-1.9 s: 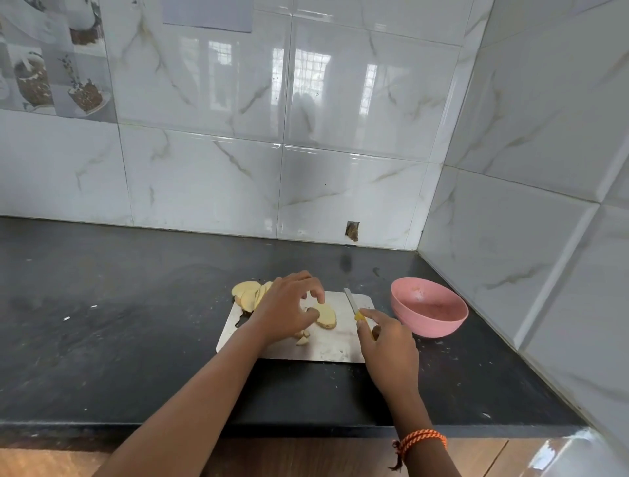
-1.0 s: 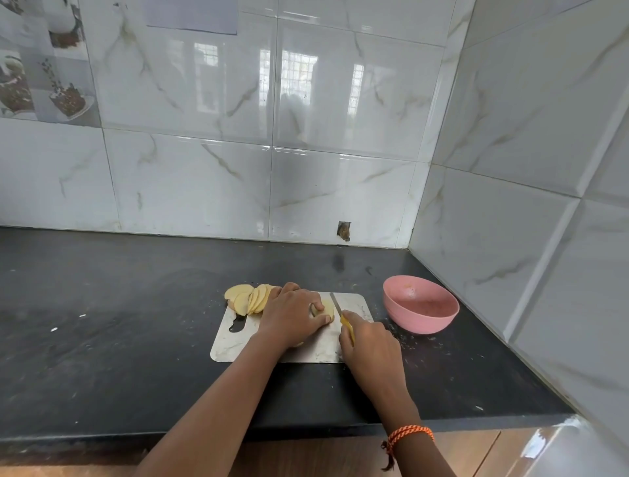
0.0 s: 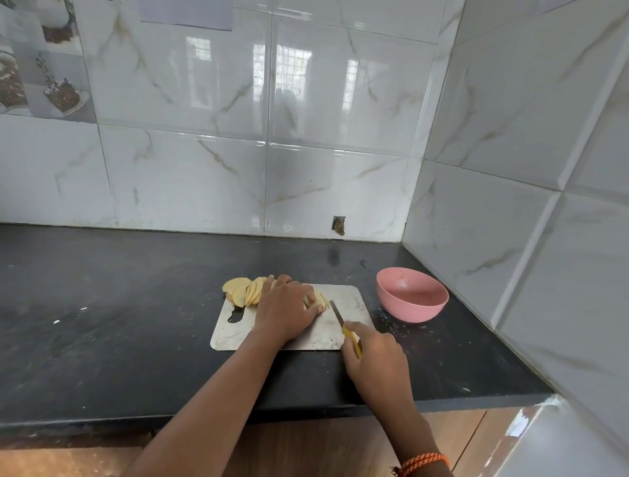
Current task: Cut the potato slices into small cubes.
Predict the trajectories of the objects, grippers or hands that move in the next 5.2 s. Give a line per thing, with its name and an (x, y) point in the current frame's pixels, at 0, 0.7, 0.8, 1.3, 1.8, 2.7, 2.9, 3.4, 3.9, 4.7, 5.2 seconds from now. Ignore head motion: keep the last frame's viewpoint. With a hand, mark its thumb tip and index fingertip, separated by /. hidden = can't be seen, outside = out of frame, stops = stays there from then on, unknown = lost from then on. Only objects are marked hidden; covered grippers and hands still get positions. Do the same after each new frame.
yellow-handled knife: (345, 329) (333, 307) (331, 307) (327, 308) (340, 332) (326, 305) (326, 307) (328, 315) (333, 327) (322, 308) (337, 331)
right hand: (347, 333)/(343, 317) (334, 310)/(331, 296) (333, 310)/(330, 296) (329, 313)/(328, 309) (341, 337)/(339, 333) (327, 309)/(324, 303) (328, 310)/(325, 308) (331, 321)/(329, 319) (334, 330)/(332, 319) (322, 311)/(319, 307) (338, 337)/(335, 331)

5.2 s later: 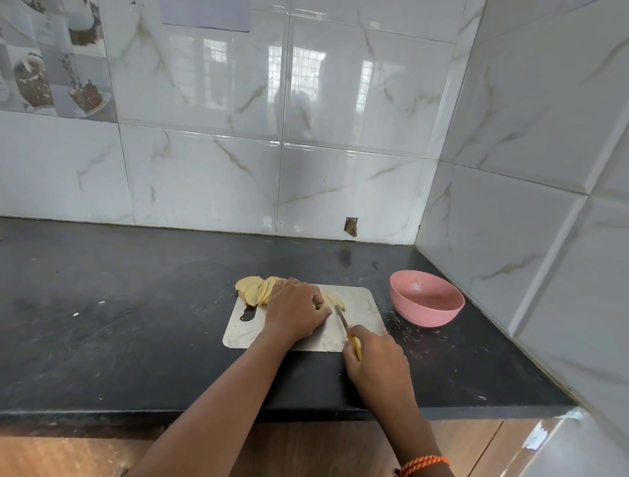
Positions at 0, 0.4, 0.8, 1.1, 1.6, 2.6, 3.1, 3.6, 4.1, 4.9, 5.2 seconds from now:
yellow-handled knife: (349, 333) (342, 322) (337, 306) (334, 308) (335, 314) (338, 303) (332, 307) (354, 337) (335, 311) (331, 309) (338, 328)
right hand: (350, 339)/(347, 333) (344, 328)/(341, 326) (338, 313)/(337, 314) (334, 316)/(331, 309) (337, 320)/(334, 318) (338, 309)/(333, 300) (332, 316)/(328, 310) (355, 345)/(351, 333) (336, 319)/(333, 314) (333, 316)/(326, 309) (339, 332)/(335, 327)

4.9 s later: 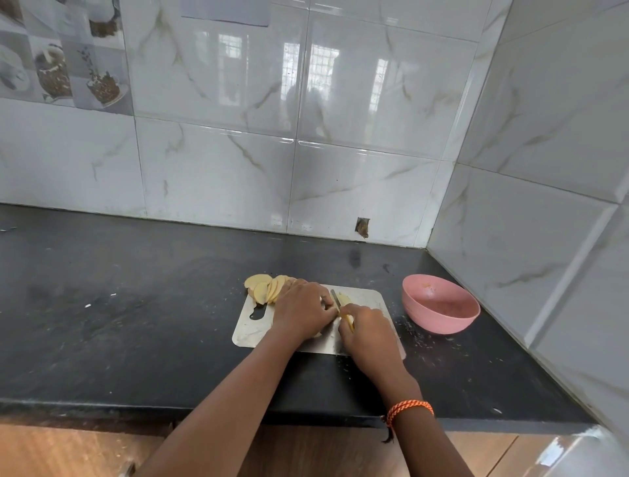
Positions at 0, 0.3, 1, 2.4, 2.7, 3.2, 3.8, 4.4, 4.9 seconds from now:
yellow-handled knife: (342, 311) (349, 331) (346, 315) (361, 337) (355, 334) (349, 324) (341, 310) (355, 336) (350, 324)
right hand: (344, 318)/(337, 311) (350, 335)/(346, 330) (348, 322)/(344, 319) (364, 345)/(359, 331) (357, 339)/(352, 323) (352, 329)/(347, 317) (346, 316)/(339, 309) (356, 343)/(352, 335) (353, 330)/(348, 319)

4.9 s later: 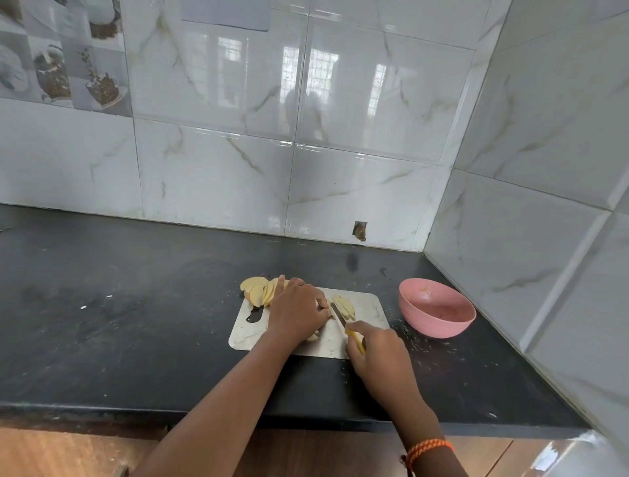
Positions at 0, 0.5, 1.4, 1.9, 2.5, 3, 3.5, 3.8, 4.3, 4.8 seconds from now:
yellow-handled knife: (347, 328) (344, 314) (348, 342) (345, 330) (338, 319) (340, 328) (364, 333) (370, 305) stops
left hand: (327, 308)/(326, 311) (322, 301)/(323, 302) (324, 305)/(321, 310) (324, 304)/(322, 311) (320, 305)/(323, 311) (322, 304)/(322, 311) (323, 306)/(321, 313) (327, 303)/(324, 306) (321, 302)/(353, 291) (344, 305)/(347, 298)
right hand: (350, 334)/(344, 323) (344, 320)/(342, 312) (352, 352)/(351, 347) (348, 334)/(344, 326) (340, 322)/(335, 316) (342, 333)/(339, 331) (366, 342)/(363, 325) (372, 311)/(371, 303) stops

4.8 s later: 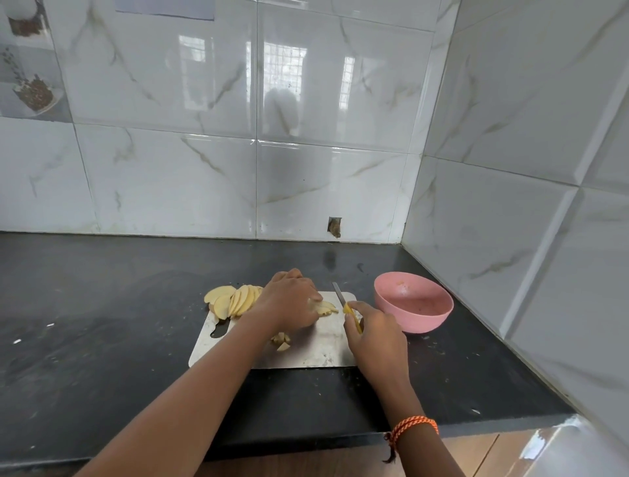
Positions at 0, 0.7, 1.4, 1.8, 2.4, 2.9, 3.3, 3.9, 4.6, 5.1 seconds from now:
yellow-handled knife: (347, 308) (347, 317) (339, 318) (344, 315) (344, 315) (343, 315) (341, 315) (334, 316) (336, 341) (327, 317)
potato slice: (325, 309) (313, 306) (313, 307) (317, 306) (318, 308) (318, 305) (319, 307) (320, 308) (318, 306) (313, 307)
left hand: (317, 308)/(321, 299) (286, 303)/(294, 300) (295, 301)/(298, 300) (316, 308)/(318, 300) (320, 307)/(321, 300) (320, 304)/(318, 290) (321, 304)/(315, 294) (318, 306)/(307, 303) (315, 303)/(304, 302) (311, 305)/(305, 300)
right hand: (350, 312)/(348, 304) (342, 319)/(350, 301) (336, 322)/(339, 303) (341, 322)/(343, 306) (341, 321)/(344, 304) (343, 322)/(345, 305) (341, 321)/(341, 307) (335, 324)/(334, 315) (339, 348)/(337, 341) (331, 324)/(324, 309)

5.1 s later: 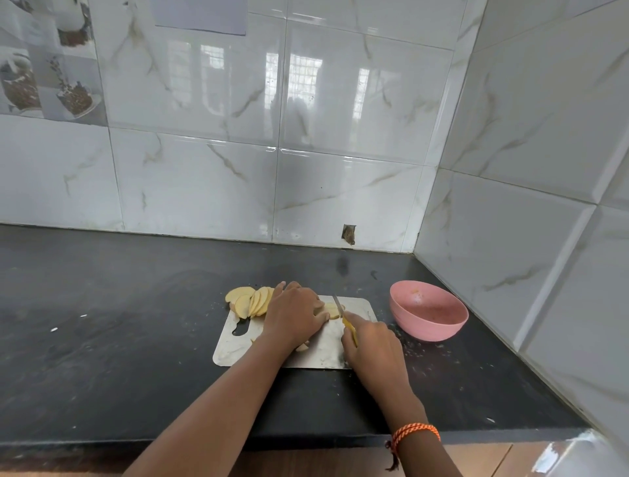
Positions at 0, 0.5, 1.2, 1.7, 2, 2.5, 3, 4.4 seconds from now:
yellow-handled knife: (345, 321) (341, 324) (341, 320) (333, 322) (337, 335) (339, 322) (327, 323) (323, 324)
left hand: (328, 309)/(322, 304) (327, 311)/(318, 311) (325, 310)/(311, 309) (324, 308)/(313, 309) (327, 308)/(314, 308) (321, 307)/(312, 306) (317, 308)/(306, 312) (308, 306)/(305, 311)
right hand: (349, 327)/(342, 313) (345, 332)/(341, 333) (343, 328)/(338, 318) (338, 327)/(335, 327) (340, 340)/(338, 347) (342, 331)/(338, 308) (331, 326)/(326, 315) (327, 328)/(322, 316)

